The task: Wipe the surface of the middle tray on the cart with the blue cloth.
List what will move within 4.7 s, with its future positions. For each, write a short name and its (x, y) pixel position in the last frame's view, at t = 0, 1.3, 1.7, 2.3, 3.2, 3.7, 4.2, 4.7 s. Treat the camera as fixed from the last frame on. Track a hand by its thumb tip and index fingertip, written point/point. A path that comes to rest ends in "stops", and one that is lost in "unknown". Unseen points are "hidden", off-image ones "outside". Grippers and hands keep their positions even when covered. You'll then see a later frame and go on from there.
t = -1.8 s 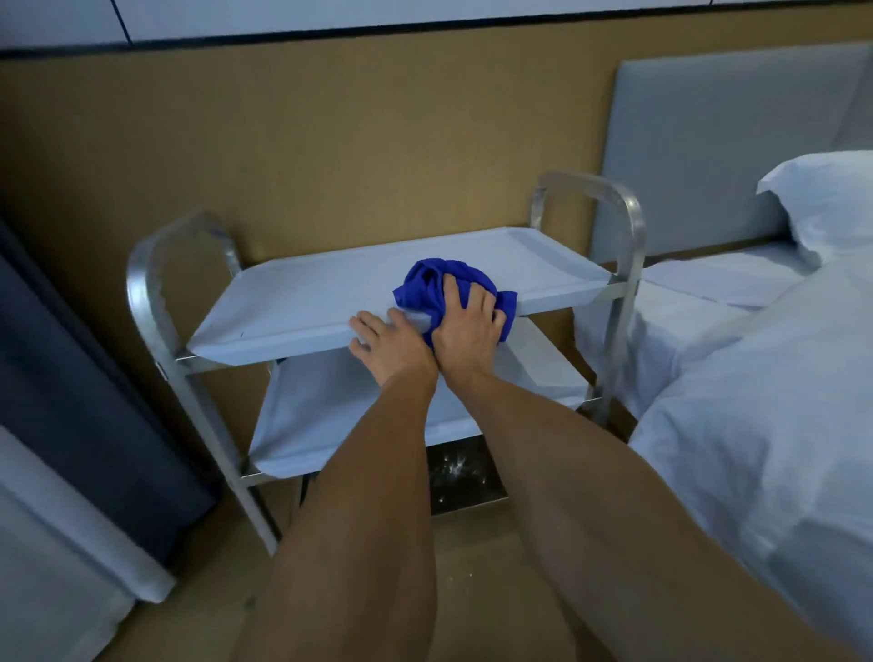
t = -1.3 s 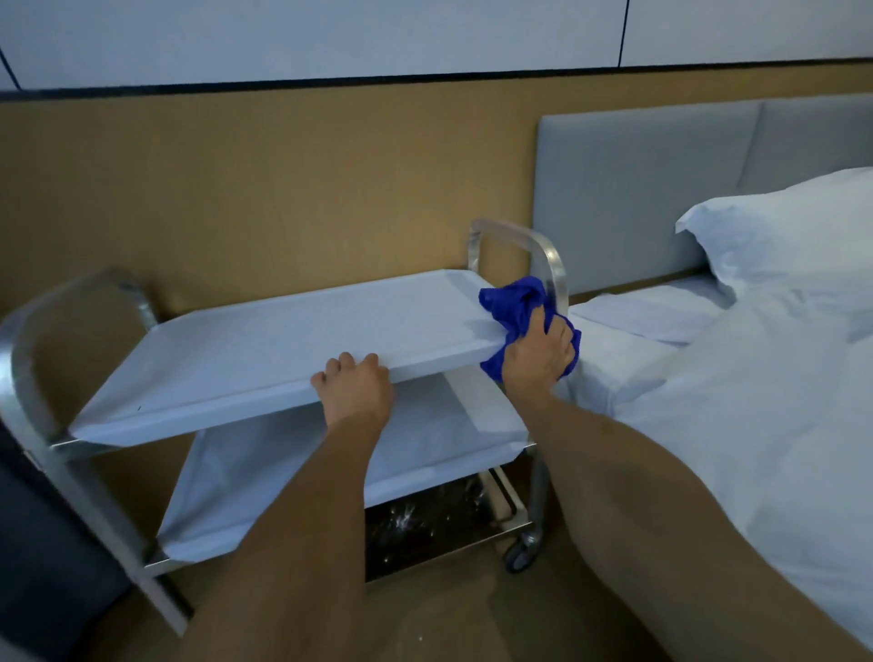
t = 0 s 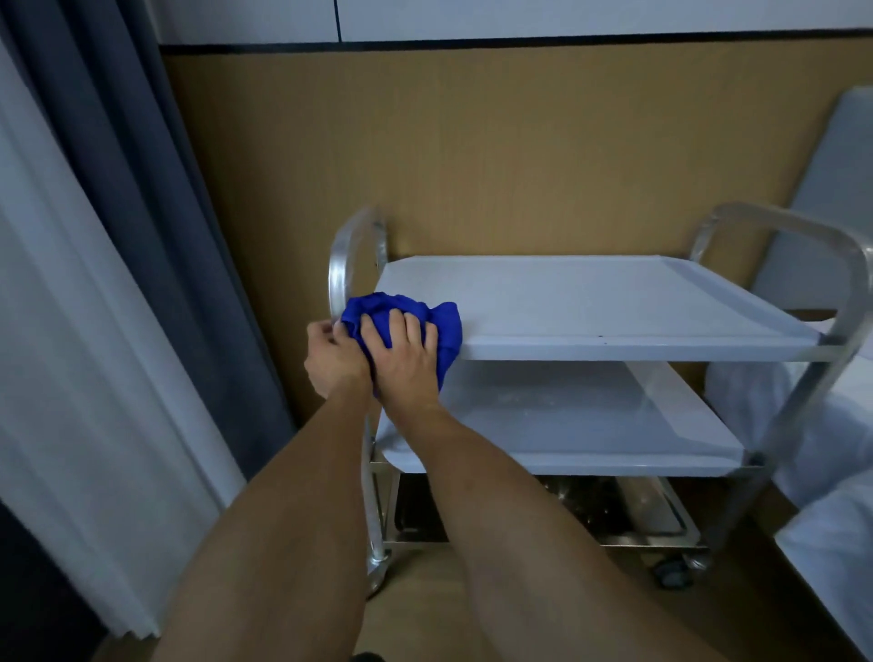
blue cloth: (401, 328) hidden (790, 329) (566, 337) (425, 443) (516, 440) (707, 441) (672, 433)

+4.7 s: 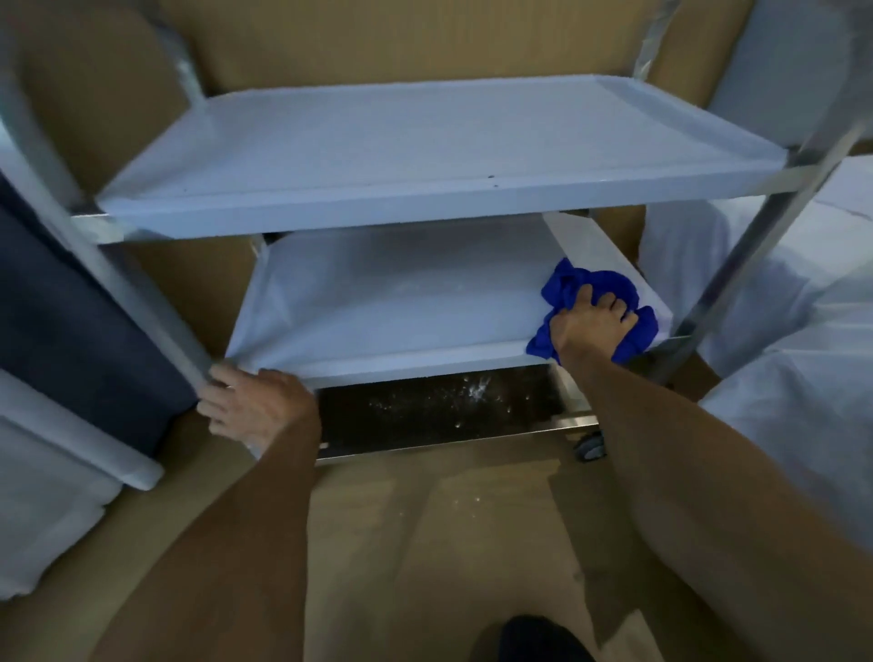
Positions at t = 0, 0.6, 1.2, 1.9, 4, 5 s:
blue cloth: (591, 308) (267, 321) (484, 302) (629, 281) (429, 270) (249, 344)
left hand: (263, 376)/(237, 373) (190, 359)/(189, 377) (225, 372)/(185, 381) (332, 332)/(314, 338) (235, 338)/(195, 340) (78, 380)/(99, 384)
right hand: (562, 313)/(590, 291) (247, 338)/(249, 306) (463, 310)/(482, 282) (602, 284)/(630, 263) (401, 285)/(418, 259) (235, 366)/(225, 341)

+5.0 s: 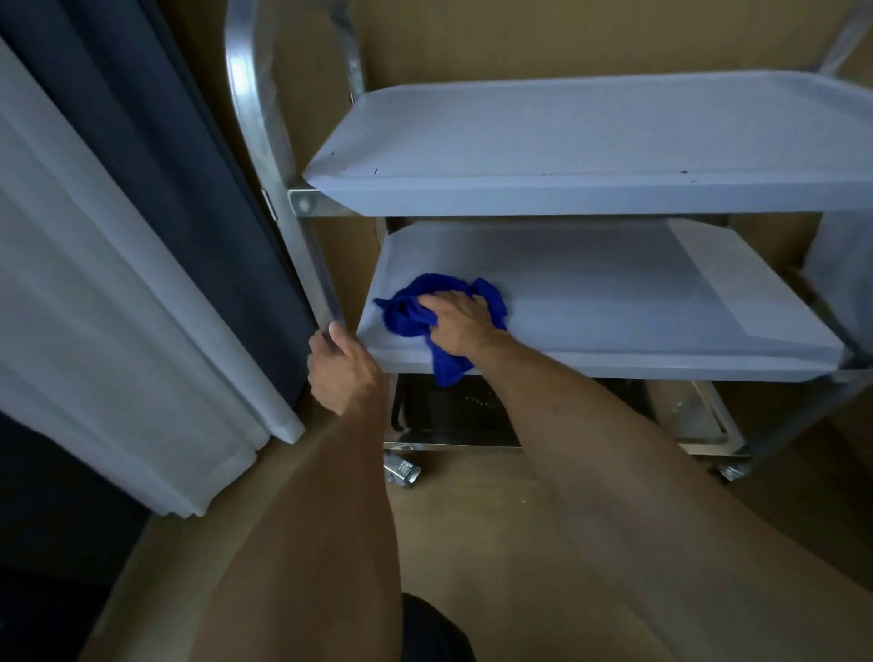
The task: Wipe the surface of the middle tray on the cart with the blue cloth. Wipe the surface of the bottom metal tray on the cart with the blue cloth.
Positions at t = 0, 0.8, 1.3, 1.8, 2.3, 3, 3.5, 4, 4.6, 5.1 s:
blue cloth: (442, 314) (539, 331) (690, 335) (869, 331) (737, 342) (442, 336) (496, 353) (676, 351) (846, 356) (522, 401)
left hand: (328, 326)/(330, 334) (482, 352)/(453, 330) (510, 328)/(463, 332) (495, 334)/(452, 338) (503, 332)/(473, 331) (392, 323)/(386, 344) (398, 330)/(387, 332) (565, 345)/(542, 328) (565, 357)/(545, 329) (465, 417)/(452, 393)
right hand: (430, 333)/(419, 309) (540, 372)/(532, 318) (679, 368)/(692, 313) (834, 366)/outside (679, 367)/(742, 338) (426, 385)/(426, 341) (495, 395)/(495, 339) (678, 390)/(686, 330) (820, 385)/outside (536, 406)/(541, 377)

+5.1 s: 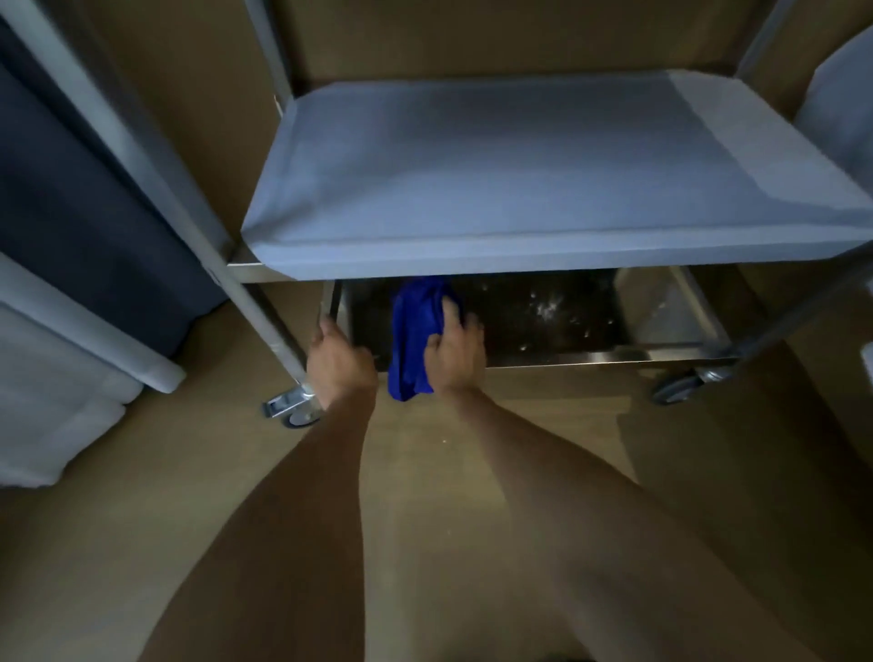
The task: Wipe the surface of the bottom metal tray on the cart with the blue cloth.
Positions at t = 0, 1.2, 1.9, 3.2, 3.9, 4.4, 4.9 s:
blue cloth: (421, 330) (510, 333) (706, 333) (397, 324) (615, 315) (684, 305) (465, 299)
left hand: (344, 354)/(329, 325) (435, 354)/(402, 339) (439, 358)/(411, 341) (290, 345)/(290, 357) (479, 339)/(445, 327) (461, 335)/(440, 337) (348, 346)/(330, 341)
right hand: (438, 335)/(446, 299) (510, 341)/(511, 317) (684, 341)/(704, 320) (391, 331)/(392, 296) (609, 326)/(626, 298) (654, 310)/(688, 286) (450, 300)/(457, 280)

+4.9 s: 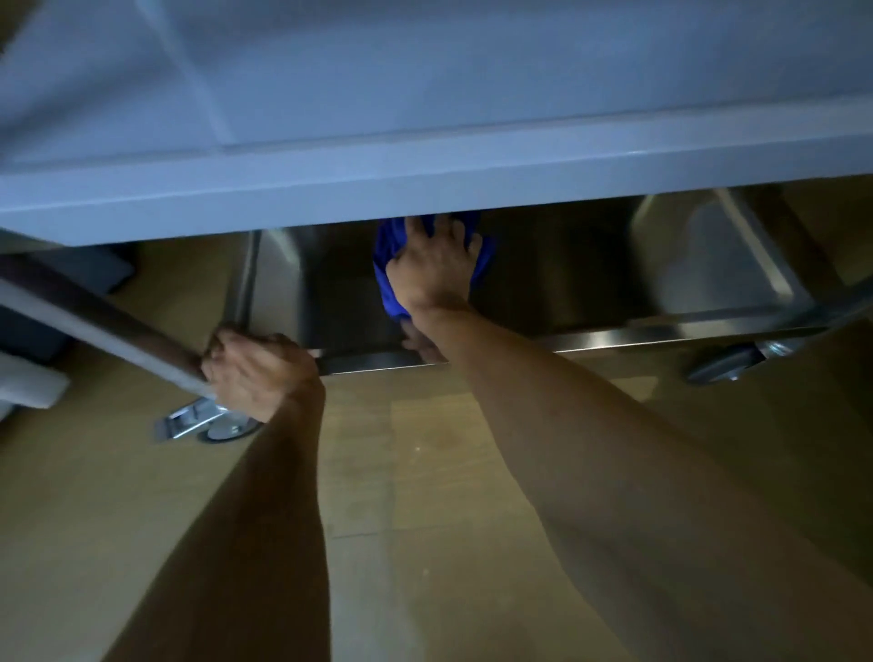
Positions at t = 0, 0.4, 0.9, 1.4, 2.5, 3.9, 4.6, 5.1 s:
blue cloth: (430, 261) (265, 297) (569, 275) (785, 258) (776, 267) (813, 295) (671, 312) (261, 319)
left hand: (256, 340)/(232, 333) (209, 364)/(188, 346) (396, 329)/(359, 313) (481, 316)/(454, 274) (496, 306)/(464, 273) (506, 314)/(477, 287) (214, 344)/(146, 368) (134, 312)/(150, 350)
right hand: (406, 263)/(417, 234) (261, 318)/(245, 271) (559, 273)/(572, 231) (774, 256)/(822, 218) (742, 275)/(777, 243) (744, 364)/(820, 283) (635, 368)/(664, 284) (251, 391)/(213, 316)

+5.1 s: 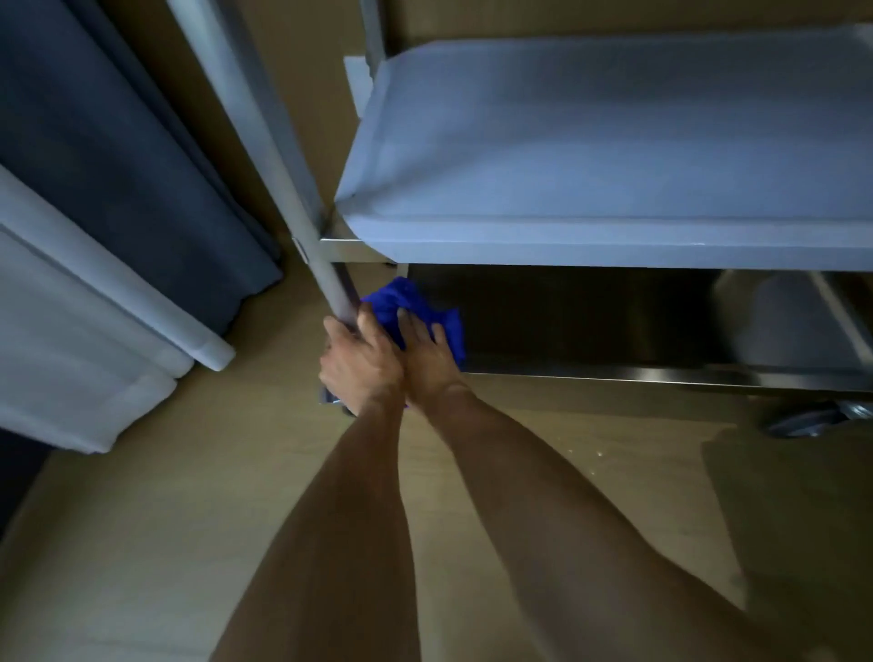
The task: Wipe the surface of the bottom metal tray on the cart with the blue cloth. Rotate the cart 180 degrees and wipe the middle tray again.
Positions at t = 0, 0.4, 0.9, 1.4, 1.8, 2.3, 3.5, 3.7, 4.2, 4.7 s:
blue cloth: (412, 322) (487, 344) (796, 366) (795, 360) (560, 313) (497, 309) (753, 379) (715, 395) (869, 644) outside
left hand: (356, 304)/(351, 332) (352, 308)/(342, 332) (534, 347)/(485, 320) (549, 345)/(518, 312) (433, 354)/(404, 338) (438, 359)/(404, 343) (633, 365)/(620, 377) (636, 404)/(610, 417) (785, 485)/(754, 527) outside
right hand: (395, 375)/(380, 315) (476, 380)/(481, 319) (759, 374)/(798, 337) (756, 368)/(795, 334) (539, 326)/(538, 281) (490, 325)/(485, 283) (753, 393)/(743, 372) (740, 391)/(728, 366) outside/(833, 586) outside/(757, 660)

